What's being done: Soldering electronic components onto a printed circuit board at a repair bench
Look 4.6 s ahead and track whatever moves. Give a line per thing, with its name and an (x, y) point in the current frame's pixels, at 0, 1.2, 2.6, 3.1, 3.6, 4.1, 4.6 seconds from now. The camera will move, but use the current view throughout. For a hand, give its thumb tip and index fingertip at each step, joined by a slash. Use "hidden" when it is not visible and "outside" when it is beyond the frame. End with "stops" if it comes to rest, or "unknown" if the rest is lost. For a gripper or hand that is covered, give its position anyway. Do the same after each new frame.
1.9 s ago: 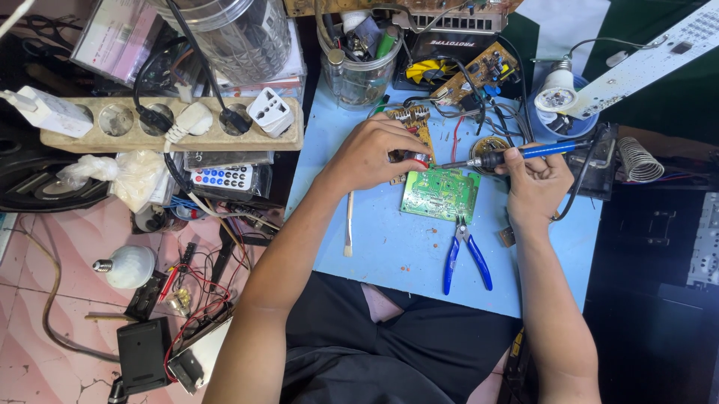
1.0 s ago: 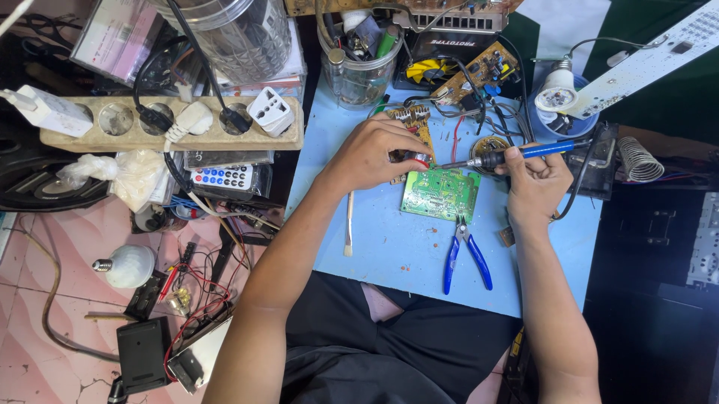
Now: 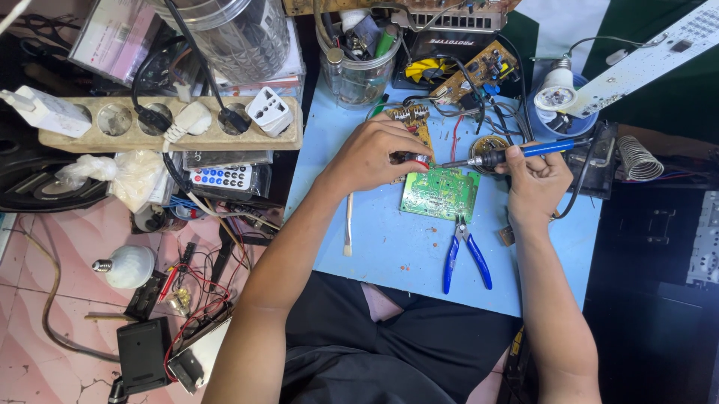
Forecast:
right hand: (511, 145)/(519, 148) (512, 145)/(519, 147) (491, 156)/(508, 151) stops

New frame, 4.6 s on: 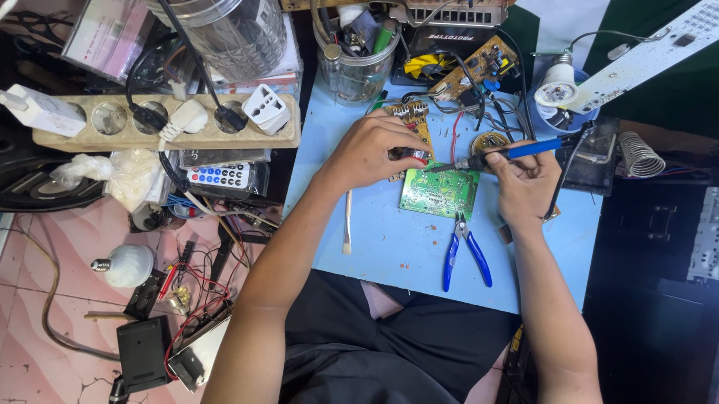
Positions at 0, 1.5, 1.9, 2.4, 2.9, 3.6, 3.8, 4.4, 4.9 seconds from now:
blue-handled soldering iron: (501, 155) (553, 159) (550, 159) (546, 159) (604, 177) (651, 235) (660, 232) (666, 212) (657, 194)
left hand: (428, 166)/(427, 153) (424, 144)/(426, 128) (422, 145)/(426, 130) (422, 147)/(424, 132) (421, 147)/(426, 131) (427, 153)/(431, 137) (428, 154)/(431, 138) (426, 154)/(426, 134) (425, 153)/(425, 133)
right hand: (491, 153)/(507, 147) (553, 148)/(561, 148) (543, 151)/(555, 148) (541, 149)/(554, 147) (615, 168)/(617, 166) (673, 255)/(667, 250) (685, 256)/(681, 256) (678, 207)/(681, 209) (668, 185)/(677, 188)

